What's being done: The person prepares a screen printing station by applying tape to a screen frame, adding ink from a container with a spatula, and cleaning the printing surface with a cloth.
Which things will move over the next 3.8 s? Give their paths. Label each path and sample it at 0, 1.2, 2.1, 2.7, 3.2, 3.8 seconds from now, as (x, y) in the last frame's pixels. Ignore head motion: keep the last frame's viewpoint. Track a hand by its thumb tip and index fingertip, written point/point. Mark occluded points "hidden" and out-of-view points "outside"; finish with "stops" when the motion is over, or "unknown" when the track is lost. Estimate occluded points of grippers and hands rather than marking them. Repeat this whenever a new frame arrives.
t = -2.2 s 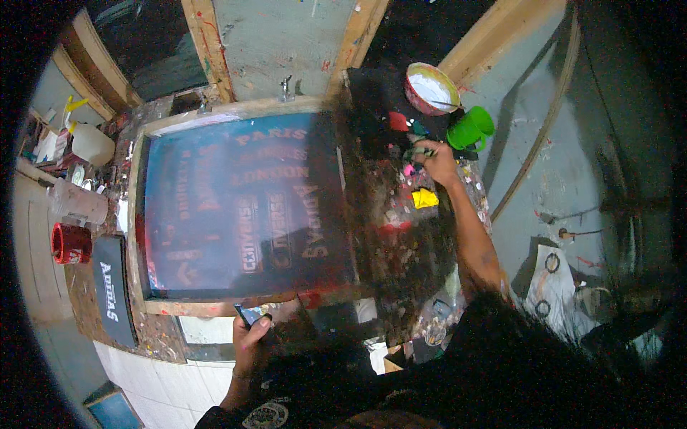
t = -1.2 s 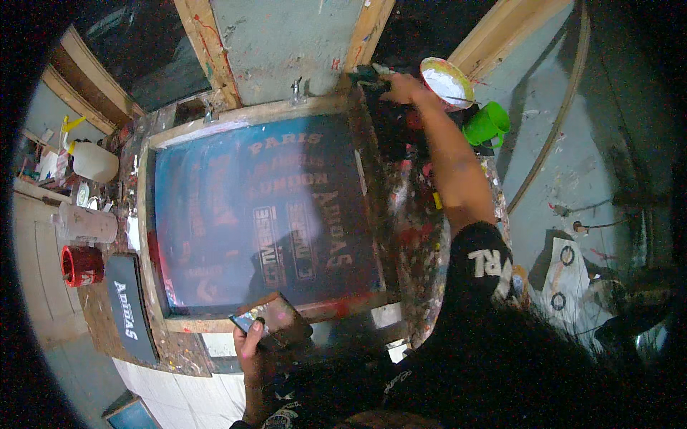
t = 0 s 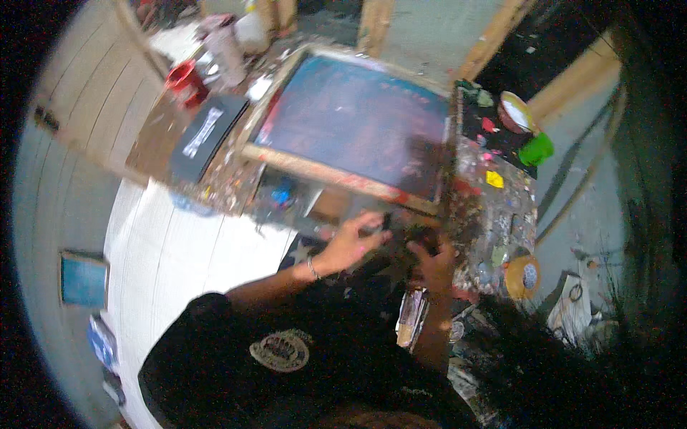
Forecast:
small squeegee with black blade: (406, 231) (296, 199) (233, 175) stops
left hand: (382, 233)/(384, 220) (297, 205)/(286, 177) (235, 191)/(230, 168) (337, 195)/(338, 175) stops
right hand: (405, 246)/(413, 232) (296, 229)/(298, 216) (442, 235)/(446, 226) (484, 184)/(493, 185) (494, 187)/(493, 190) (476, 276)/(486, 268)

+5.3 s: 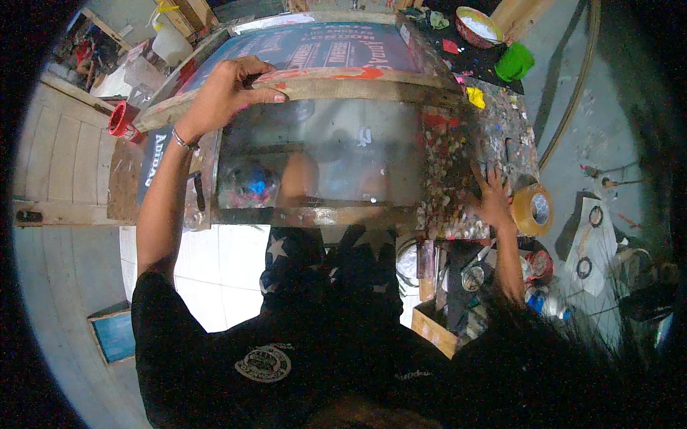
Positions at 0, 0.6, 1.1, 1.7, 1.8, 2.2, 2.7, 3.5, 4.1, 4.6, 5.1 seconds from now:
wooden screen printing frame with blue mesh: (306, 56) (305, 88) stops
left hand: (281, 100)/(273, 78) (296, 166)/(289, 146) (301, 168)/(298, 150) (317, 164)/(318, 146) (320, 163)/(322, 143) (324, 157)/(327, 140) (331, 164)/(326, 147) (328, 175)/(325, 155) (305, 179)/(304, 162) (299, 176)/(296, 155) (296, 172)/(289, 151)

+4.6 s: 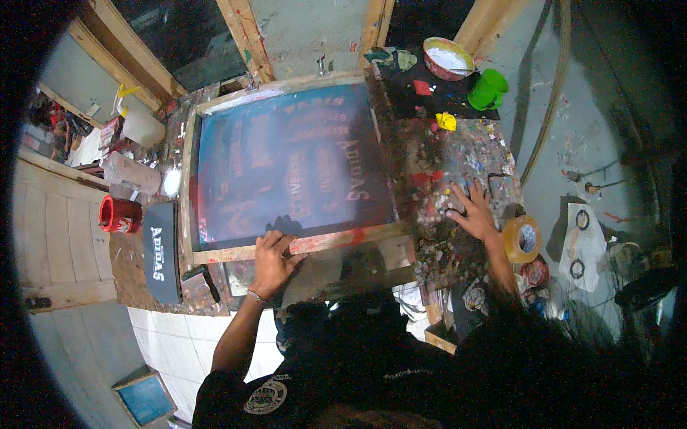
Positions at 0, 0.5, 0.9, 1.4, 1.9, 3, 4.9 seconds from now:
wooden screen printing frame with blue mesh: (290, 163) (291, 162) (271, 157) (282, 166) (289, 164) stops
left hand: (301, 256)/(293, 238) (297, 254)/(286, 236) (279, 230)/(263, 205) (290, 252)/(287, 232) (297, 252)/(288, 233) (297, 252)/(292, 235) (290, 255)/(285, 238)
right hand: (451, 215)/(454, 185) (453, 214)/(456, 187) (455, 204)/(457, 177) (448, 200)/(452, 173) unknown

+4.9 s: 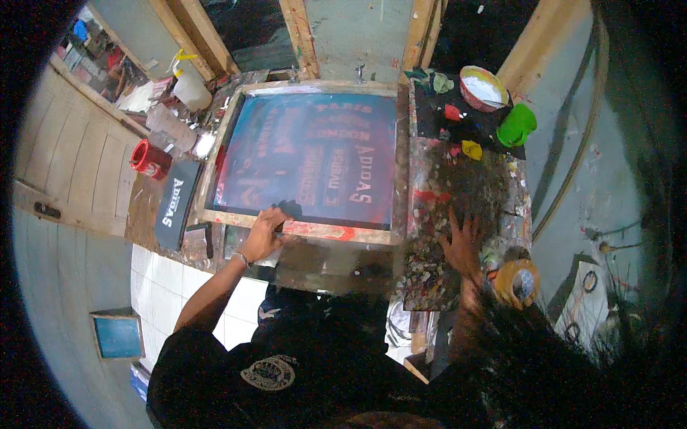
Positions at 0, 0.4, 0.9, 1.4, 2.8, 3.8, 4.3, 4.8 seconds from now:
crumpled yellow scrap: (471, 150) (471, 150) (471, 150) (473, 157) (489, 158) (476, 164) (484, 170) (478, 161)
left hand: (288, 238)/(288, 220) (292, 237)/(291, 219) (351, 209)/(353, 184) (455, 199)/(462, 168) (461, 201)/(468, 166) (461, 194)/(460, 157) (457, 201)/(467, 166) (456, 202)/(466, 166)
right hand: (439, 238)/(452, 210) (439, 236)/(454, 210) (480, 192)/(486, 178) (482, 162)/(480, 156) (491, 164)/(490, 161) (481, 171)/(481, 165) (487, 174)/(489, 171) (480, 162)/(480, 160)

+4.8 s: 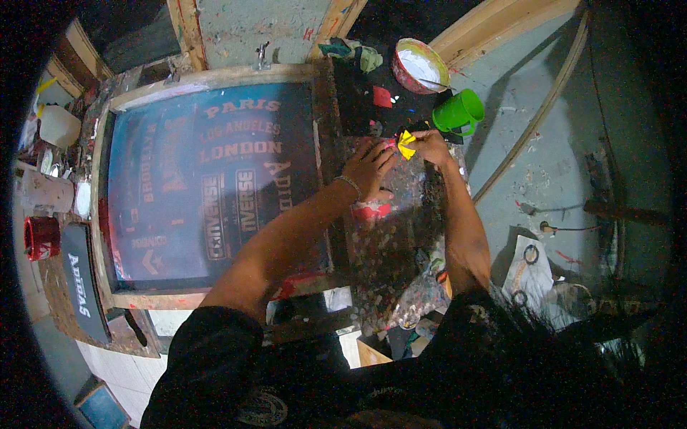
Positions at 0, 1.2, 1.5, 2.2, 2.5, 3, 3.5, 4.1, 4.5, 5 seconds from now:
left hand: (387, 198)/(397, 157) (388, 199)/(395, 158) (384, 191)/(390, 154) (392, 256)/(404, 225) (398, 279)/(404, 245) (400, 286)/(406, 248) (402, 285)/(404, 251) (401, 287)/(405, 253) stops
right hand: (407, 144)/(406, 140) (415, 141)/(414, 137) (409, 131)/(412, 125) (425, 241)/(425, 227) (415, 252)/(419, 241) (415, 251)/(416, 243) (428, 245)/(426, 239) stops

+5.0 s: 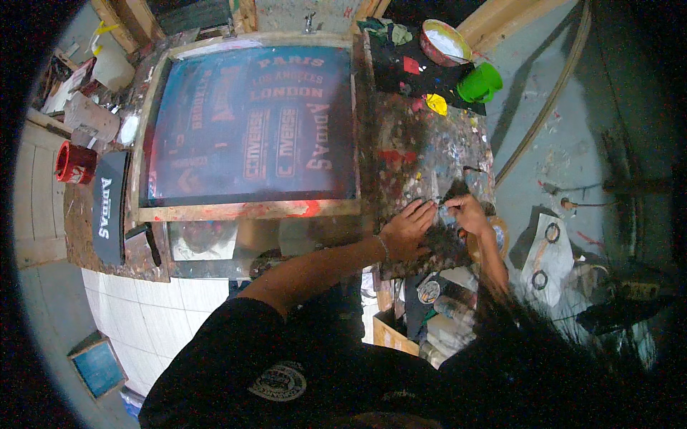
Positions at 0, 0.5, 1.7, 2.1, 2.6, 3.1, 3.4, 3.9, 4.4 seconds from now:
wooden screen printing frame with blue mesh: (252, 123) (252, 123) (252, 123) (235, 128) (242, 19) (250, 3) (240, 9) (231, 7) (225, 9)
translucent plastic bottle: (92, 116) (92, 116) (92, 116) (92, 116) (92, 116) (96, 109) (92, 119) (154, 114) (213, 167)
left hand: (424, 247)/(434, 213) (428, 250)/(432, 214) (282, 220)/(275, 175) (238, 215)/(234, 196) (86, 134)/(86, 131) (105, 104)/(82, 111) (93, 104)/(80, 112) (164, 142)/(148, 108) (219, 185)/(226, 133)
right hand: (450, 210)/(446, 206) (450, 211)/(444, 204) (446, 194)/(449, 185) (379, 197)/(382, 177) (382, 15)/outside outside outside outside outside

